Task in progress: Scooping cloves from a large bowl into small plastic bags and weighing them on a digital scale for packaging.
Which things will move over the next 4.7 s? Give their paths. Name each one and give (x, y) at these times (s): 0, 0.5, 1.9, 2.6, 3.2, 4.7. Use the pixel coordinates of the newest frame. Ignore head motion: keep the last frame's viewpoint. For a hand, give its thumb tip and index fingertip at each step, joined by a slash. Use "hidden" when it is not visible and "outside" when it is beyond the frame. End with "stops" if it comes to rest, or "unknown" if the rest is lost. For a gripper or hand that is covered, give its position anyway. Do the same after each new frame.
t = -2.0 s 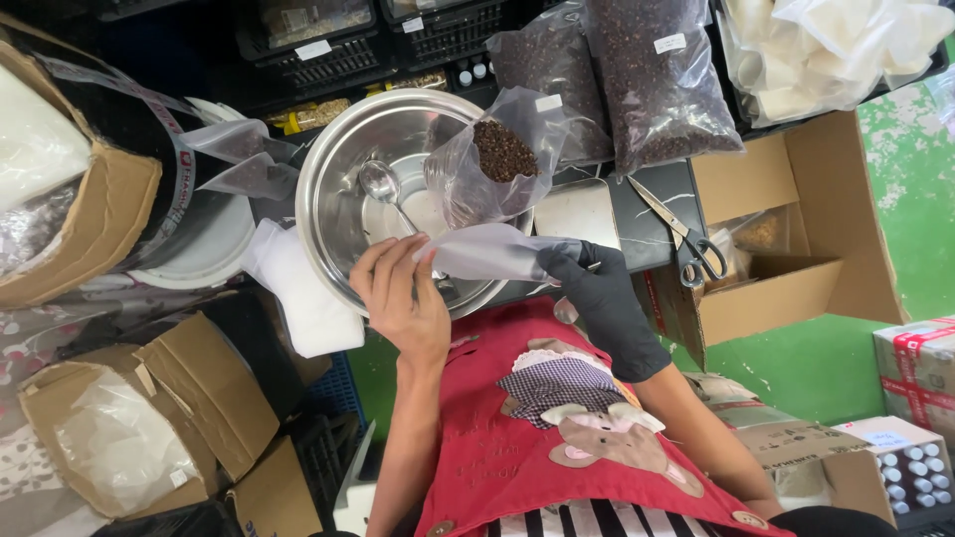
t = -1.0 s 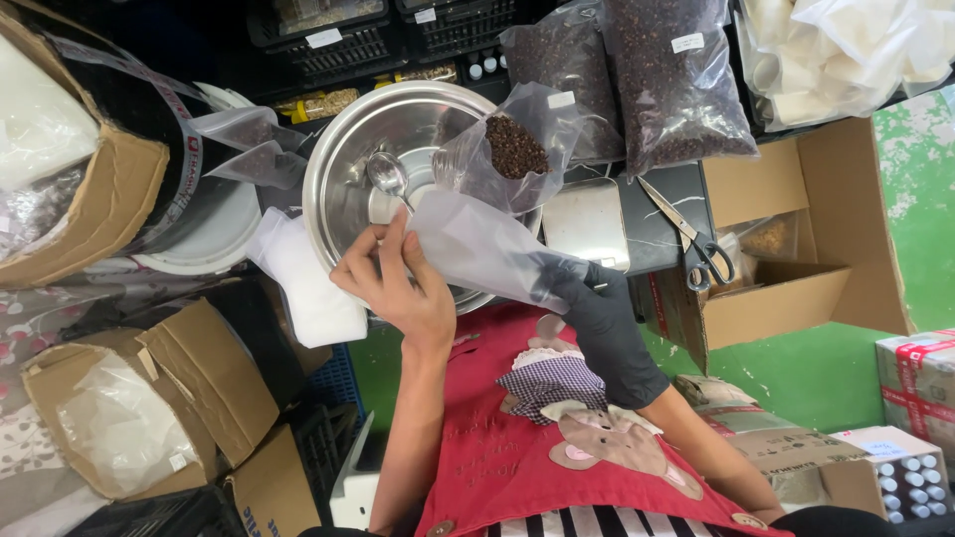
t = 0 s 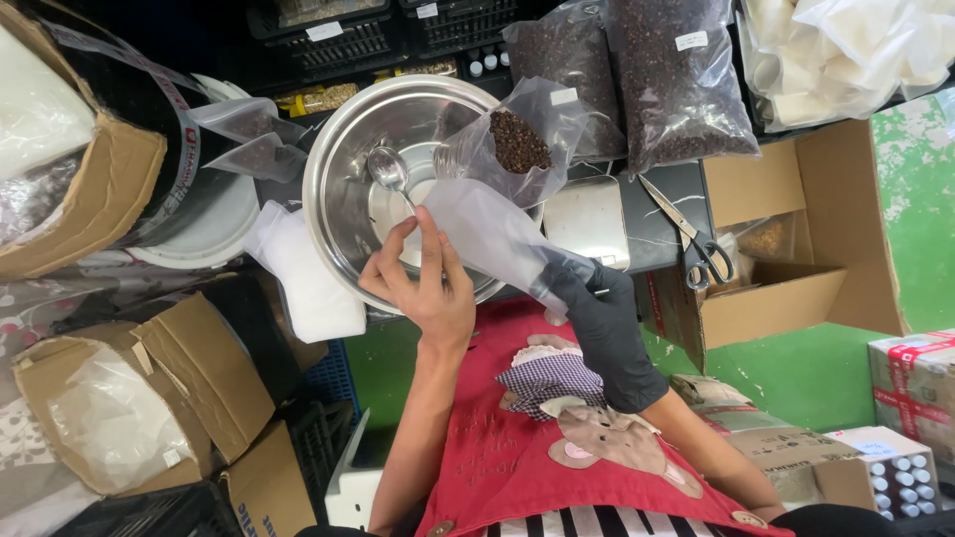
small frosted plastic zip pouch: (501, 242) (514, 252) (485, 271) (489, 254) (490, 257) (478, 174)
metal spoon with patterned handle: (601, 291) (632, 277) (591, 138) (590, 167) (576, 167) (524, 185)
left hand: (433, 232)/(425, 209) (422, 252)/(424, 259) (429, 228)/(468, 217) (437, 216)/(473, 198) (450, 224)/(471, 203) (517, 215)/(463, 127)
right hand: (549, 264)/(545, 272) (575, 249)/(577, 261) (576, 159)/(580, 140) (606, 140)/(584, 159) (602, 132)/(571, 153) (528, 207)/(516, 191)

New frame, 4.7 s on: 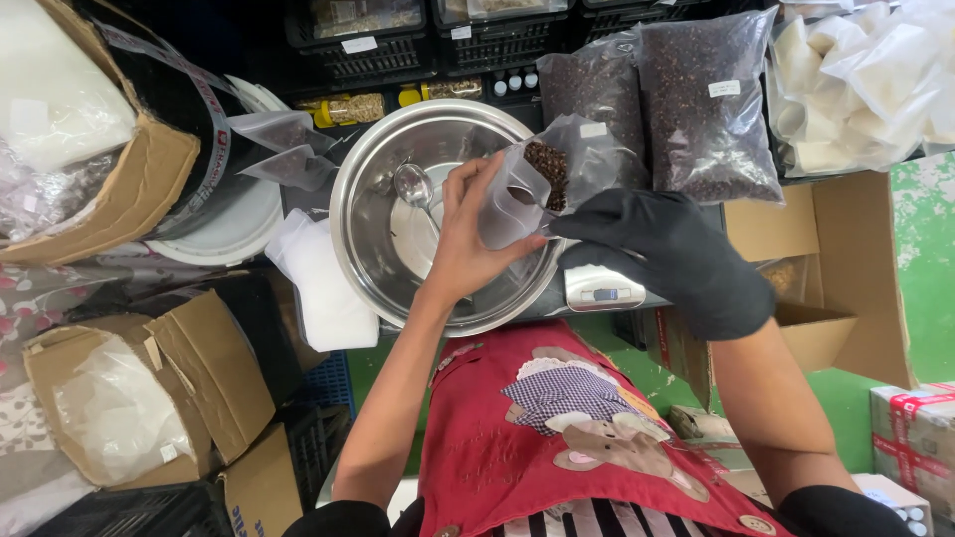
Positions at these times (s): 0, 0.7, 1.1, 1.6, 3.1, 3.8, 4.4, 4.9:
small frosted plastic zip pouch: (512, 201) (486, 205) (488, 206) (487, 220) (491, 205) (482, 209) (485, 219) (488, 223)
metal spoon with patterned handle: (564, 221) (592, 191) (587, 188) (581, 175) (662, 173) (646, 175) (588, 181) (574, 212)
left hand: (546, 243)/(502, 155) (513, 249)/(479, 172) (518, 247)/(477, 174) (521, 250)/(478, 183) (520, 241)/(479, 164) (517, 242)/(472, 173) (512, 253)/(472, 187) (516, 255)/(474, 189)
right hand: (565, 242)/(555, 226) (591, 184)/(597, 174) (596, 170)/(590, 176) (577, 164)/(580, 174) (718, 139)/(696, 163) (636, 182)/(638, 172) (592, 195)/(591, 176) (581, 195)/(571, 207)

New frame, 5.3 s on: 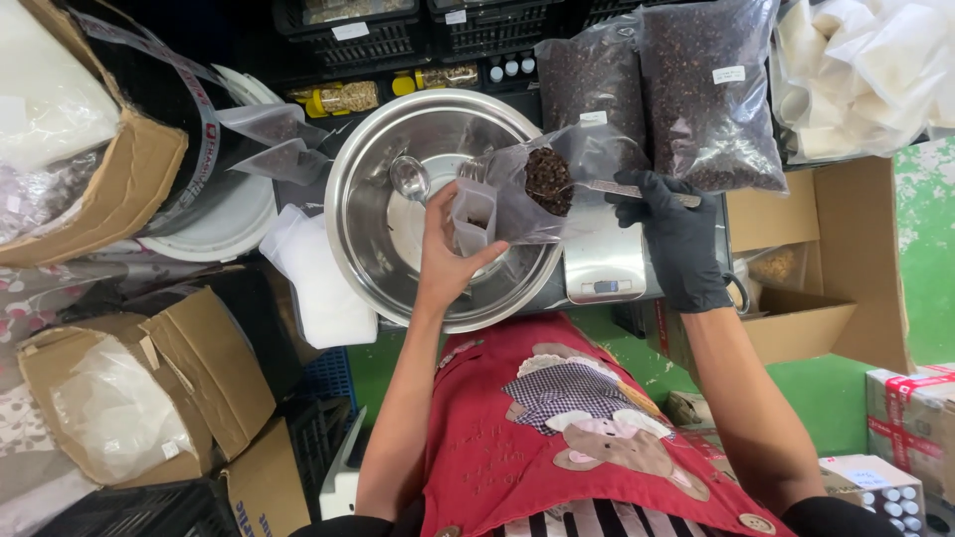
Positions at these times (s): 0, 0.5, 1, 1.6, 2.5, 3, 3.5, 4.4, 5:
small frosted plastic zip pouch: (473, 218) (488, 200) (523, 197) (488, 229) (490, 225) (502, 222) (512, 220) (492, 221) (492, 231)
metal spoon with patterned handle: (615, 189) (663, 177) (586, 234) (587, 210) (618, 191) (622, 206) (654, 190) (637, 195) (579, 204)
left hand: (506, 249)/(455, 186) (513, 233)/(474, 156) (552, 240)/(508, 150) (520, 259)/(479, 193) (523, 260)/(476, 190) (536, 274)/(496, 182) (542, 262)/(502, 174) (528, 251)/(471, 182) (524, 267)/(478, 197)
right hand: (640, 171)/(626, 177) (707, 149)/(679, 155) (599, 239)/(588, 233) (581, 213)/(597, 216) (654, 169)/(636, 182) (657, 174)/(642, 193) (699, 154)/(685, 180) (634, 182)/(636, 195) (594, 179)/(581, 189)

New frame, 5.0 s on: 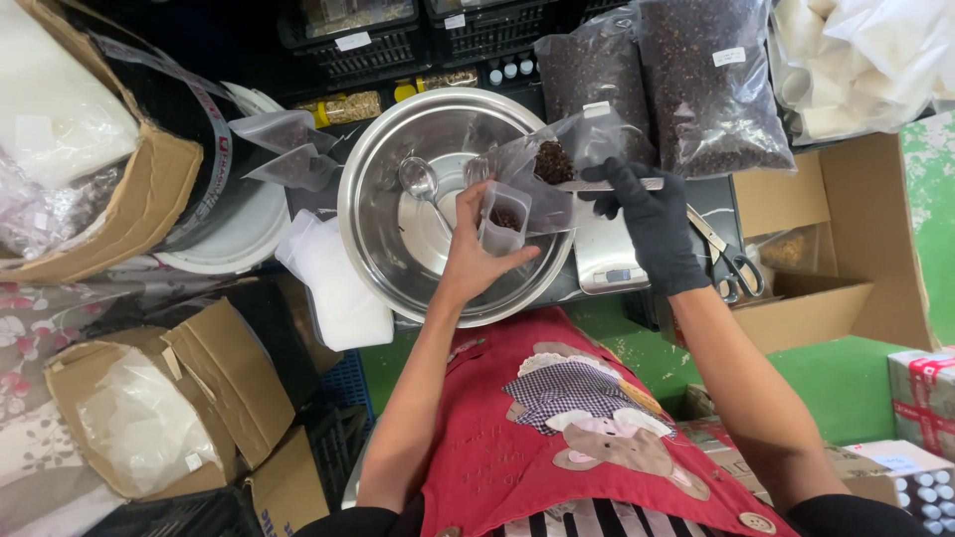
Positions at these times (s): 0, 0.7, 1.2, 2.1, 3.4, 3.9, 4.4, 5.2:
small frosted plastic zip pouch: (504, 218) (505, 183) (527, 180) (650, 235) (618, 285) (477, 264) (491, 205) (600, 252)
metal spoon with patterned handle: (589, 185) (664, 168) (588, 223) (867, 212) (667, 187) (601, 163) (653, 194) (785, 195)
left hand: (539, 252)/(489, 186) (532, 214)/(490, 138) (553, 218)/(507, 137) (652, 272)/(646, 191) (644, 328)/(610, 234) (508, 285)/(449, 223) (511, 235)/(468, 168) (620, 296)/(587, 207)
right hand: (604, 159)/(591, 171) (721, 141)/(699, 161) (592, 231)/(588, 210) outside/(916, 228) (689, 170)/(676, 174) (619, 151)/(599, 150) (689, 192)/(659, 190) (855, 227)/(809, 212)

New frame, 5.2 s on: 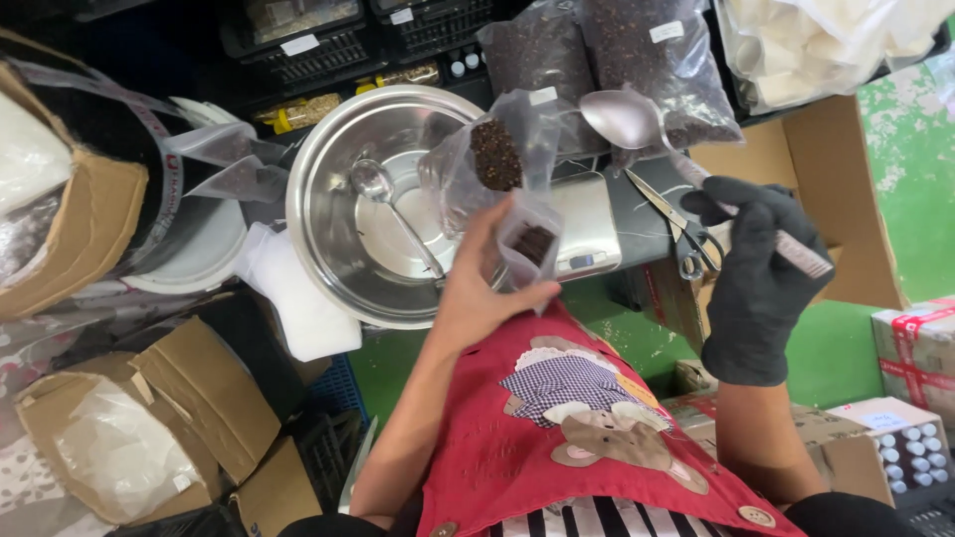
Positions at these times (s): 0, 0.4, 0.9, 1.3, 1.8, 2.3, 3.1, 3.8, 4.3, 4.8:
small frosted plastic zip pouch: (528, 245) (590, 216) (590, 218) (588, 217) (589, 237) (408, 246) (412, 216) (430, 202) (485, 219) (590, 224)
metal spoon with patterned handle: (694, 175) (770, 195) (758, 184) (769, 189) (593, 161) (540, 160) (523, 160) (583, 186) (606, 234) (773, 192)
left hand: (550, 288)/(513, 201) (595, 247)/(584, 178) (573, 270)/(549, 210) (600, 262)/(572, 190) (593, 272)/(579, 205) (447, 271)/(381, 220) (443, 239)/(386, 182) (452, 228)/(401, 165) (514, 244)/(458, 173) (595, 248)/(581, 190)
right hand: (758, 202)/(720, 189) (836, 210)/(796, 202) (830, 189)/(779, 190) (829, 194)/(781, 196) (633, 142)/(603, 150) (565, 148)/(536, 149) (535, 152)/(524, 147) (619, 184)/(594, 181) (644, 249)/(614, 245) (860, 210)/(812, 207)

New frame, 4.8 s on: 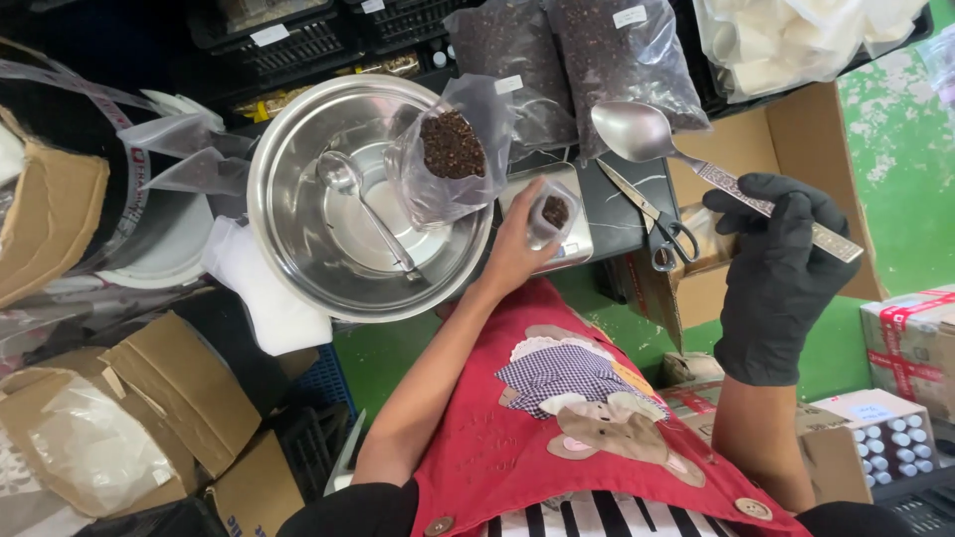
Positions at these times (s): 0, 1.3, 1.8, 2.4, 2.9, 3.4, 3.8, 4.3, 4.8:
small frosted plastic zip pouch: (552, 213) (545, 217) (539, 217) (473, 292) (481, 275) (560, 288) (534, 291) (362, 293) (246, 342)
metal spoon with patterned handle: (716, 178) (763, 183) (698, 215) (616, 239) (628, 241) (684, 221) (689, 194) (467, 223) (307, 284)
left hand: (559, 238)/(543, 179) (549, 252)/(529, 178) (540, 238)/(530, 191) (509, 334)/(506, 263) (514, 279)/(490, 226) (550, 263)/(550, 254) (536, 275)/(386, 310) (377, 316)/(368, 290) (291, 372)/(284, 316)
right hand: (797, 195)/(755, 194) (838, 193)/(796, 190) (759, 222)/(727, 224) (597, 247)/(565, 221) (530, 235)/(589, 251) (578, 214)/(647, 235) (586, 188)/(617, 211) (390, 201)/(408, 204) (272, 286)/(279, 282)

